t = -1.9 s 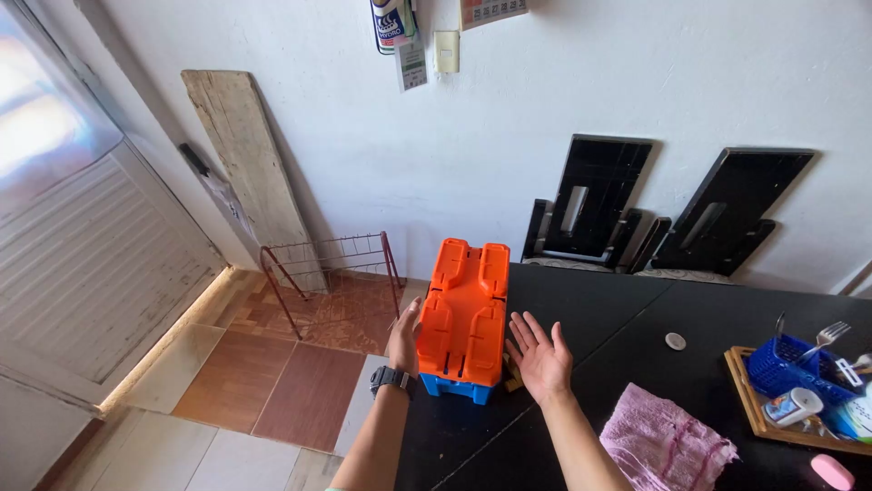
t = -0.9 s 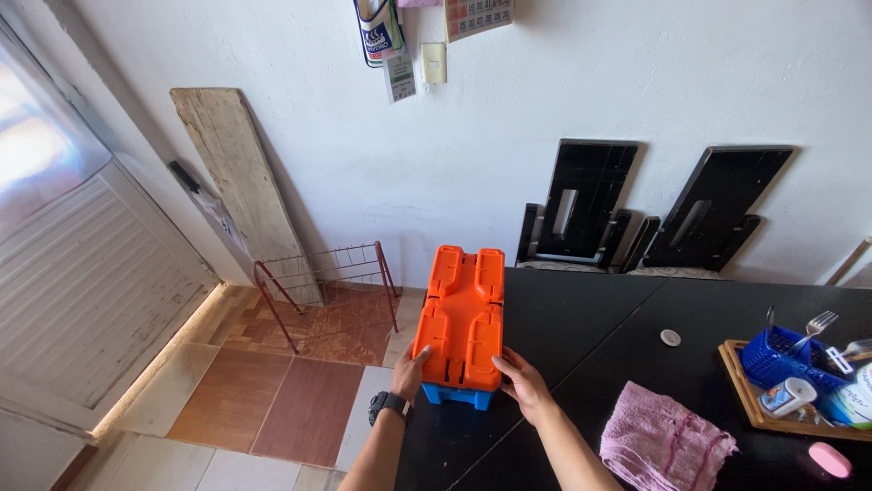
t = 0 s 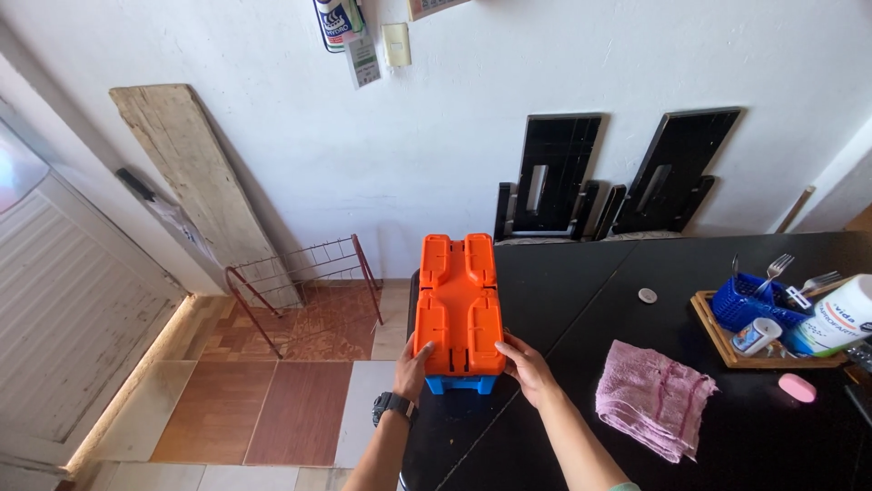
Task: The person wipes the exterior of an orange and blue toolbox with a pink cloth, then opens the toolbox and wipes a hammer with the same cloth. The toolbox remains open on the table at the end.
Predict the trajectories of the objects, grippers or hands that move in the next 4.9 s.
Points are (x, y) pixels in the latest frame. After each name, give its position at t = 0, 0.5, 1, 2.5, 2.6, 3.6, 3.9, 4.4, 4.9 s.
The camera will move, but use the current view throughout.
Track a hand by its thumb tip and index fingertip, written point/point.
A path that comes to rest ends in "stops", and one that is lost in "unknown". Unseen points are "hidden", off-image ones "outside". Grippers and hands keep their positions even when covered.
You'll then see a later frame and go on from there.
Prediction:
orange and blue toolbox: (458, 310) (476, 338) (492, 368) stops
pink cloth: (653, 398) (653, 398) (653, 398) (653, 398) (653, 398) (671, 397) (647, 379) (575, 291) (500, 328)
left hand: (431, 342)/(425, 327) (454, 381)/(440, 363) (478, 427)/(461, 401) (654, 387)/(638, 354) (665, 389)/(652, 359) (663, 406)/(664, 408) (660, 375)/(645, 372) (593, 314)/(575, 283) (563, 326)/(508, 277)
right hand: (497, 345)/(494, 330) (525, 380)/(518, 364) (552, 422)/(545, 402) (715, 433)/(706, 422) (734, 442)/(715, 428) (696, 398)/(680, 394) (680, 363)/(662, 354) (623, 298)/(594, 290) (511, 322)/(501, 307)

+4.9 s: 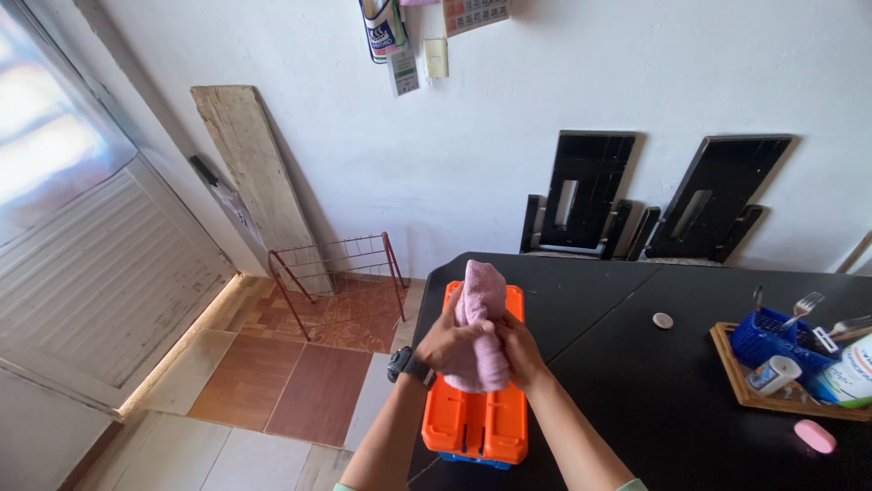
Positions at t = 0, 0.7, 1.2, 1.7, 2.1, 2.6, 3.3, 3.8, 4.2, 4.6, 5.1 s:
pink cloth: (478, 327) (456, 313) (451, 290) (448, 316) (459, 287) (449, 332) (495, 312) (490, 278) (503, 291) (503, 291) (463, 298)
left hand: (514, 325)/(480, 276) (476, 341)/(476, 313) (471, 295)/(475, 293) (468, 324)/(467, 325) (484, 281)/(481, 268) (496, 341)/(493, 334) (530, 318)/(522, 321) (511, 294)/(509, 282) (522, 301)/(529, 283) (522, 296)/(515, 279) (504, 305)/(495, 290)
right hand: (485, 322)/(479, 307) (504, 328)/(508, 307) (497, 333)/(508, 309) (495, 338)/(506, 308) (498, 337)/(509, 309) (501, 336)/(505, 309) (494, 334)/(513, 314) (492, 334)/(507, 311) (495, 337)/(507, 317) (496, 336)/(509, 315) (488, 330)/(519, 306)

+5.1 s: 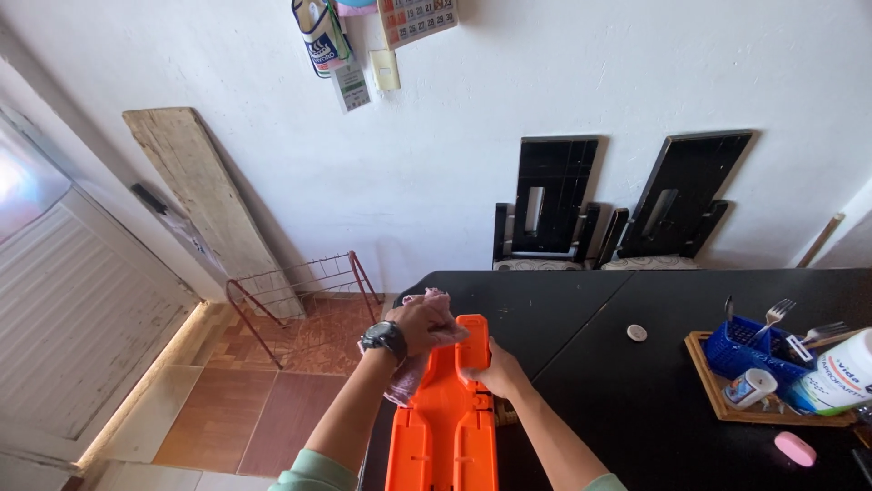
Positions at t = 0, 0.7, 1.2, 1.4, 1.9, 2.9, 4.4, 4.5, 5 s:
pink cloth: (420, 337) (401, 335) (398, 363) (402, 343) (417, 327) (406, 341) (405, 338) (403, 343) (412, 328)
left hand: (464, 344)/(456, 324) (416, 326)/(420, 315) (405, 356)/(404, 340) (411, 346)/(416, 327) (421, 310)/(427, 303) (430, 366)/(435, 328) (444, 364)/(457, 346) (441, 378)/(456, 367) (456, 333)/(462, 332)
right hand: (450, 370)/(483, 337) (455, 373)/(486, 338) (448, 364)/(470, 320) (445, 354)/(461, 319) (449, 356)/(464, 321) (448, 361)/(462, 330) (457, 380)/(466, 351) stops

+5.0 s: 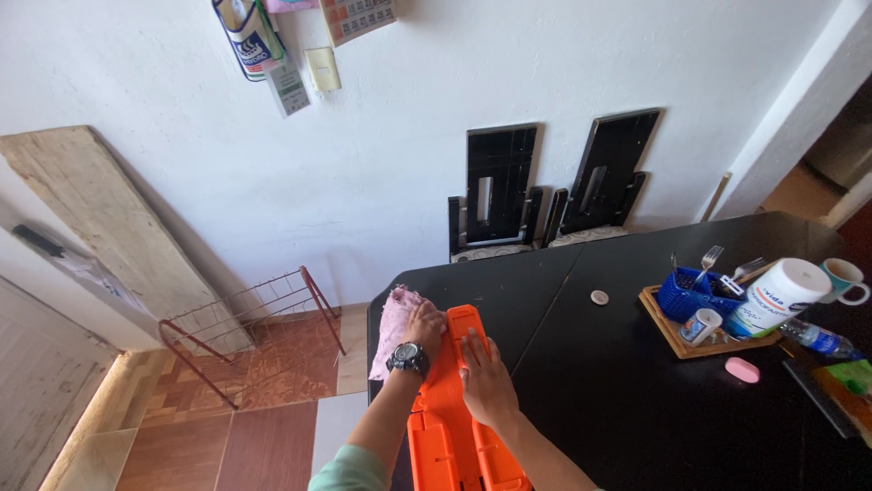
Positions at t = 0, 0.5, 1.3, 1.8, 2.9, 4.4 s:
pink cloth: (398, 327) (403, 331) (401, 331) (400, 332) (402, 330) (438, 306)
left hand: (444, 323)/(448, 321) (447, 345)/(456, 334) (463, 297)/(462, 306) (457, 300)/(457, 314) (458, 303)/(457, 317) (477, 309)/(491, 308)

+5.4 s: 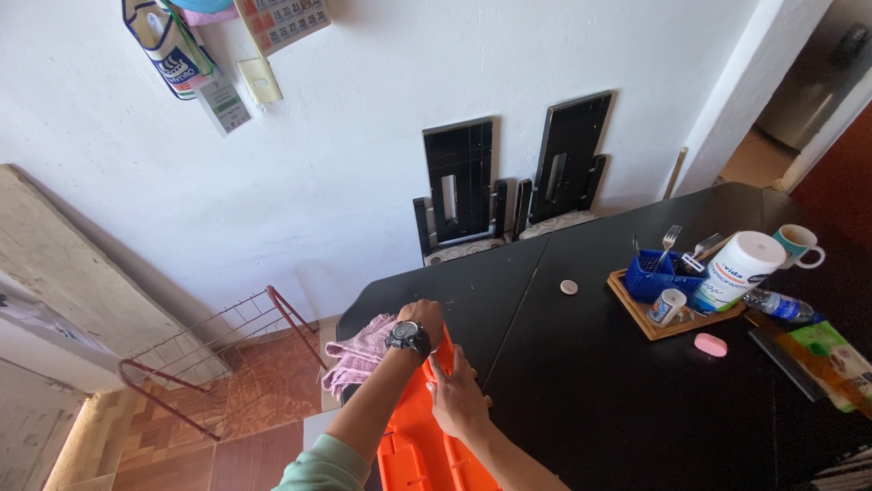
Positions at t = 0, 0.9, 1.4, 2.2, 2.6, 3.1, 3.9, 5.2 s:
pink cloth: (364, 353) (361, 350) (359, 354) (360, 348) (364, 355) (359, 358) (390, 372) (383, 382)
left hand: (434, 323)/(432, 329) (437, 326)/(433, 331) (423, 327)/(423, 327) (437, 327)/(438, 328) (455, 352)/(446, 360) (443, 362)/(447, 367) (414, 343)/(418, 332) (443, 431)/(401, 435)
right hand: (431, 385)/(431, 349) (431, 383)/(430, 347) (430, 383)/(427, 348) (428, 385)/(467, 333) (430, 383)/(470, 333) (430, 387)/(464, 333) (431, 388)/(466, 335) (462, 352)/(475, 336)

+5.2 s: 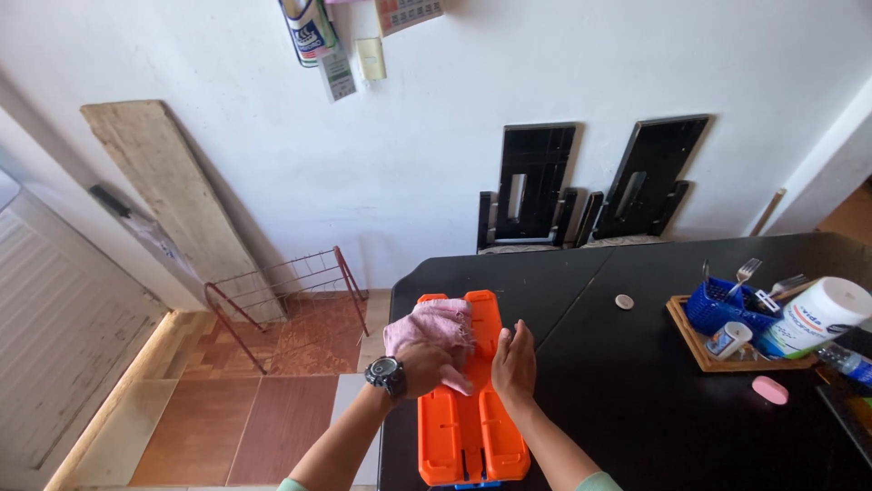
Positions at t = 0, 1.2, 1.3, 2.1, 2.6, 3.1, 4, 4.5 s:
pink cloth: (432, 336) (396, 385) (401, 382) (397, 374) (381, 377) (416, 352) (404, 367) (410, 387)
left hand: (478, 390)/(439, 385) (454, 353)/(455, 360) (477, 355)/(471, 361) (472, 366)/(467, 365) (459, 347)/(445, 357) (455, 308)/(457, 316) (460, 326)/(458, 328) (480, 355)/(468, 355)
right hand: (506, 330)/(520, 320) (507, 367)/(493, 342) (502, 364)/(493, 343) (497, 366)/(490, 341) (495, 369)/(488, 344) (499, 373)/(486, 342) (496, 373)/(487, 343) (489, 367)/(486, 348)

